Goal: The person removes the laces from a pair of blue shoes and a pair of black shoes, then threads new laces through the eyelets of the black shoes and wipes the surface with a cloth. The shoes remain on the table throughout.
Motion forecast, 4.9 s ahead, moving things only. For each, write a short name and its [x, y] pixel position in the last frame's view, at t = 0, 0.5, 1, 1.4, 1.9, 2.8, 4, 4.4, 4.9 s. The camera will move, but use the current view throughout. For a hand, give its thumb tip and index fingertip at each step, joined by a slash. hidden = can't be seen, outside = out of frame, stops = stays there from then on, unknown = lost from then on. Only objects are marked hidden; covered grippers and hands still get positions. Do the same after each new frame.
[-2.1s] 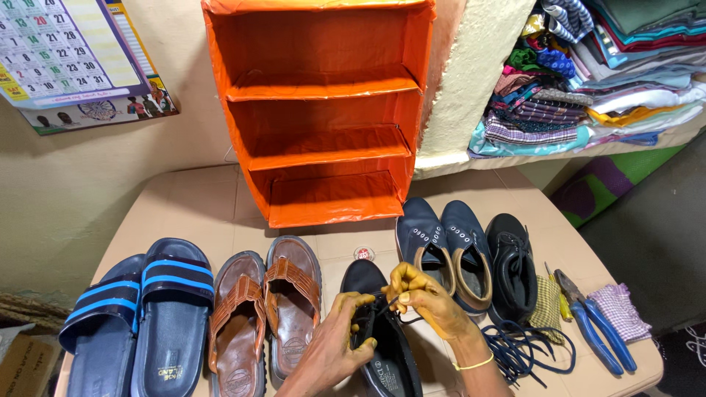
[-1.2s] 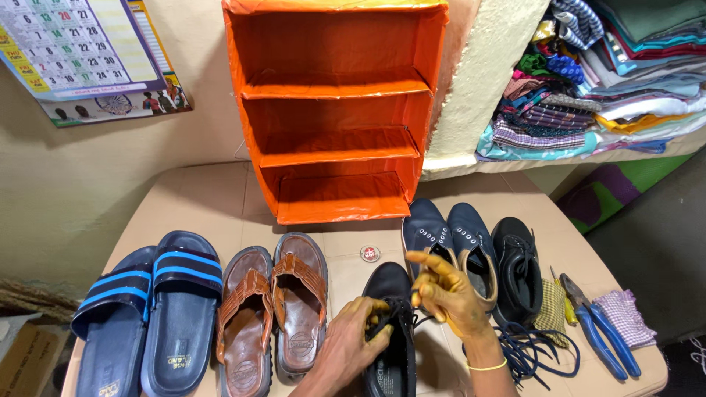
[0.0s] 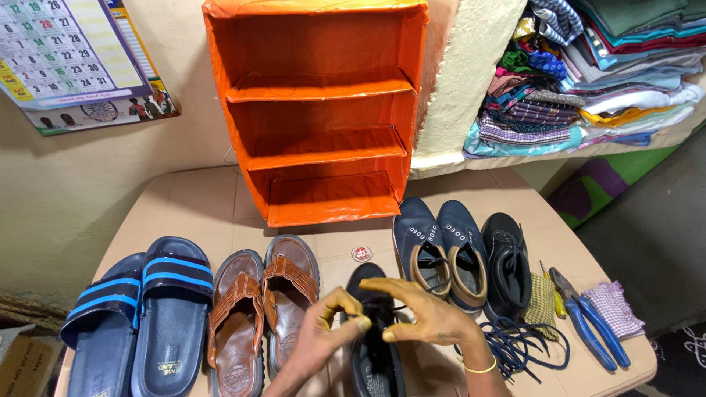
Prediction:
black leather shoe: [376, 336] [359, 338] [359, 340] [357, 340] [357, 339] [357, 339] [362, 337] [365, 342] [365, 335]
black shoelace: [381, 312] [353, 315] [317, 334] [329, 332] [325, 334] [349, 312] [416, 285] [407, 286] [358, 304]
left hand: [366, 324]/[355, 320] [341, 341]/[340, 326] [267, 347]/[280, 351] [306, 356]/[311, 347] [292, 357]/[297, 347] [336, 337]/[331, 301] [350, 329]/[349, 308] [353, 322]/[348, 314] [341, 320]/[337, 310]
right hand: [384, 339]/[368, 282] [369, 342]/[348, 301] [370, 336]/[347, 305] [362, 331]/[365, 305] [362, 334]/[363, 310] [370, 316]/[359, 289] [434, 257]/[443, 231] [371, 337]/[364, 293] [374, 319]/[374, 293]

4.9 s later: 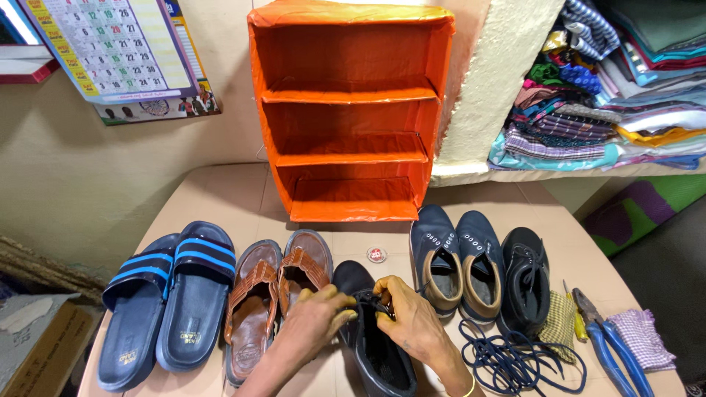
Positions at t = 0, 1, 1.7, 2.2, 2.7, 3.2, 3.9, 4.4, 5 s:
black shoelace: [367, 300] [346, 324] [341, 308] [342, 303] [343, 304] [347, 300] [407, 326] [392, 317] [395, 295]
left hand: [349, 313]/[346, 303] [320, 351]/[325, 350] [343, 311]/[338, 279] [346, 315]/[346, 284] [348, 316]/[348, 282] [351, 317]/[345, 284] [371, 321]/[373, 298] [351, 317]/[352, 291] [353, 321]/[351, 291]
right hand: [380, 315]/[383, 290] [374, 312]/[374, 287] [379, 301]/[363, 287] [378, 306]/[361, 287] [372, 308]/[358, 289] [363, 308]/[366, 301] [402, 264]/[397, 258] [385, 302]/[378, 290] [472, 261]/[459, 255]

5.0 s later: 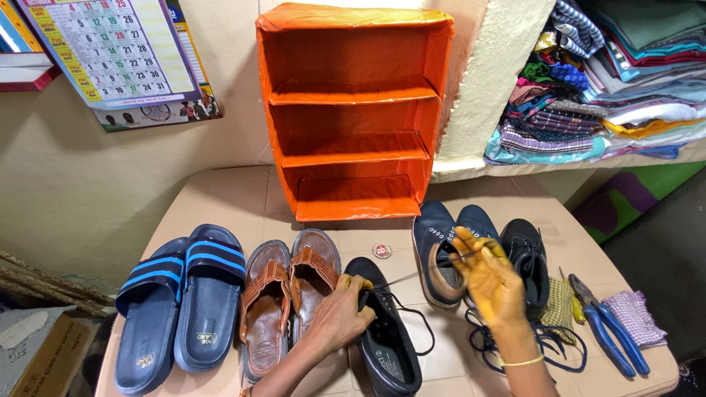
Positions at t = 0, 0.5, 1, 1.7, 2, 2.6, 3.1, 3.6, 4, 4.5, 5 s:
black leather shoe: [381, 328] [383, 329] [380, 323] [379, 325] [384, 329] [381, 328] [383, 328] [385, 326] [396, 314] [396, 314] [409, 325]
black shoelace: [410, 287] [395, 304] [309, 265] [319, 295] [309, 295] [341, 299] [351, 290] [371, 288] [484, 328] [500, 335] [506, 345]
left hand: [370, 313]/[365, 286] [372, 301]/[366, 287] [254, 241]/[251, 239] [301, 283]/[306, 272] [381, 299]/[368, 290] [343, 282]/[338, 282] [350, 291]/[345, 291] [364, 285]/[367, 275] [477, 316]/[484, 303] [474, 326]/[479, 316] [425, 309]/[429, 292]
right hand: [483, 251]/[470, 246] [392, 325]/[401, 290] [399, 313]/[400, 291] [386, 308]/[393, 292] [391, 301]/[398, 297] [392, 297]/[397, 297] [392, 299]/[398, 296] [381, 315]/[391, 279] [484, 320]/[474, 307] [511, 331]/[499, 317] [533, 319]/[539, 299]

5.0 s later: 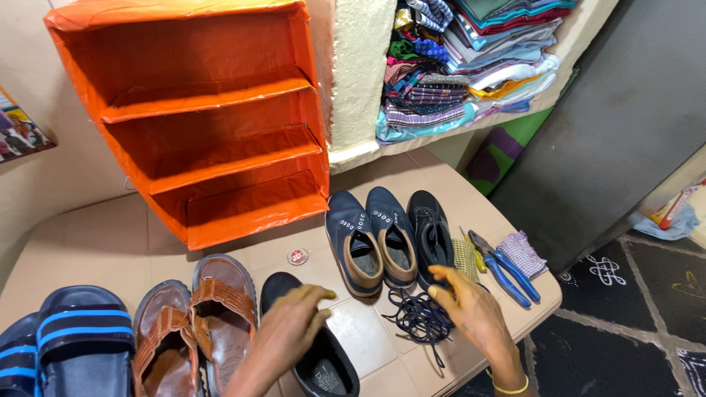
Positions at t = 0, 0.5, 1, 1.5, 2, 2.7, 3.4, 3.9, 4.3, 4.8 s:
black leather shoe: [312, 342] [305, 342] [304, 340] [288, 309] [276, 296] [265, 304] [270, 332] stops
black leather shoe: [430, 237] [432, 238] [447, 239] [482, 234] [450, 279] [363, 302] [283, 302] [295, 301] [296, 301] [303, 305]
black shoelace: [430, 218] [430, 218] [430, 218] [430, 218] [430, 218] [430, 218] [430, 218] [430, 218] [291, 281] [316, 287]
left hand: [329, 317]/[332, 297] [305, 347]/[289, 305] [299, 349]/[279, 306] [270, 298]/[265, 279] [258, 279]/[257, 266] [251, 289]/[253, 268] [229, 293]/[194, 262] [242, 297]/[234, 271] [252, 308]/[226, 271] [257, 312]/[255, 277]
right hand: [432, 291]/[435, 270] [426, 278]/[439, 257] [460, 251]/[471, 244] [505, 262]/[513, 254] [510, 318]/[512, 309] [398, 337]/[399, 322] [339, 357]/[342, 338] [317, 301]/[314, 289] [288, 281]/[293, 279] [371, 217]/[368, 209]

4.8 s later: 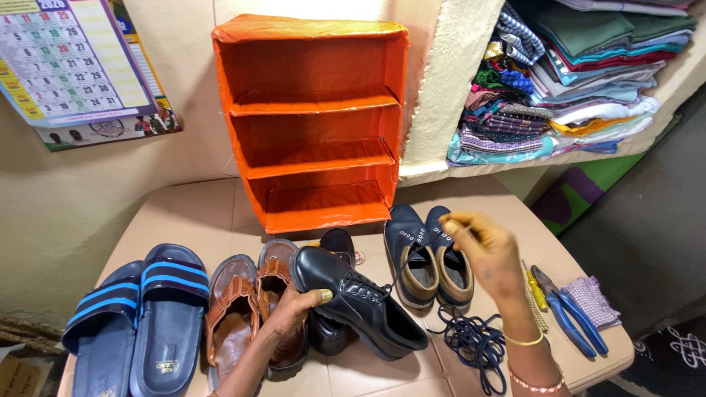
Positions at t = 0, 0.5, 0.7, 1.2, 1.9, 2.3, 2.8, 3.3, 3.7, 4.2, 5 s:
black shoelace: [373, 288] [381, 285] [379, 288] [382, 293] [366, 302] [369, 295] [403, 294] [369, 295] [374, 290] [377, 306] [360, 297]
left hand: [326, 294]/[325, 265] [324, 298]/[321, 271] [322, 299]/[322, 271] [320, 303]/[324, 272] [312, 312]/[322, 281] [312, 310]/[320, 280] [313, 314]/[318, 271] [315, 309]/[320, 271] [315, 311]/[317, 277] [322, 312]/[316, 265] [322, 315]/[318, 267]
right hand: [448, 227]/[445, 219] [393, 299]/[390, 290] [398, 324]/[408, 316] [421, 315]/[419, 301] [386, 306]/[374, 300] [391, 315]/[384, 307] [492, 299]/[484, 300] [396, 316]/[377, 303] [431, 323]/[421, 321] [450, 371]/[452, 373] [418, 326]/[402, 320]

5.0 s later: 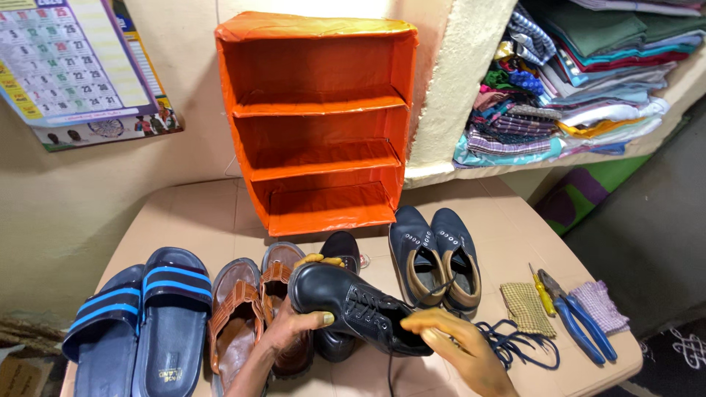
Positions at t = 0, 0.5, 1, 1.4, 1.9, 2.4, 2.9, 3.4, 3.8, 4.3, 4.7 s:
black shoelace: [373, 311] [373, 309] [390, 307] [406, 298] [366, 306] [384, 304] [375, 316] [366, 314] [387, 308] [419, 307] [364, 301]
left hand: [328, 321]/[323, 272] [327, 322]/[328, 271] [328, 323]/[328, 275] [332, 324]/[330, 278] [329, 324]/[329, 283] [327, 325]/[323, 283] [327, 324]/[325, 284] [330, 327]/[328, 279] [328, 324]/[325, 281] [326, 325]/[321, 284] [329, 326]/[325, 286]
right hand: [427, 335]/[409, 328] [388, 317]/[387, 314] [462, 304]/[442, 310] [481, 290]/[469, 303] [382, 332]/[378, 308] [436, 351]/[447, 350] [446, 364]/[441, 350] [370, 309]/[377, 308] [444, 303]/[426, 302] [514, 296]/[512, 282] [385, 313]/[368, 302]

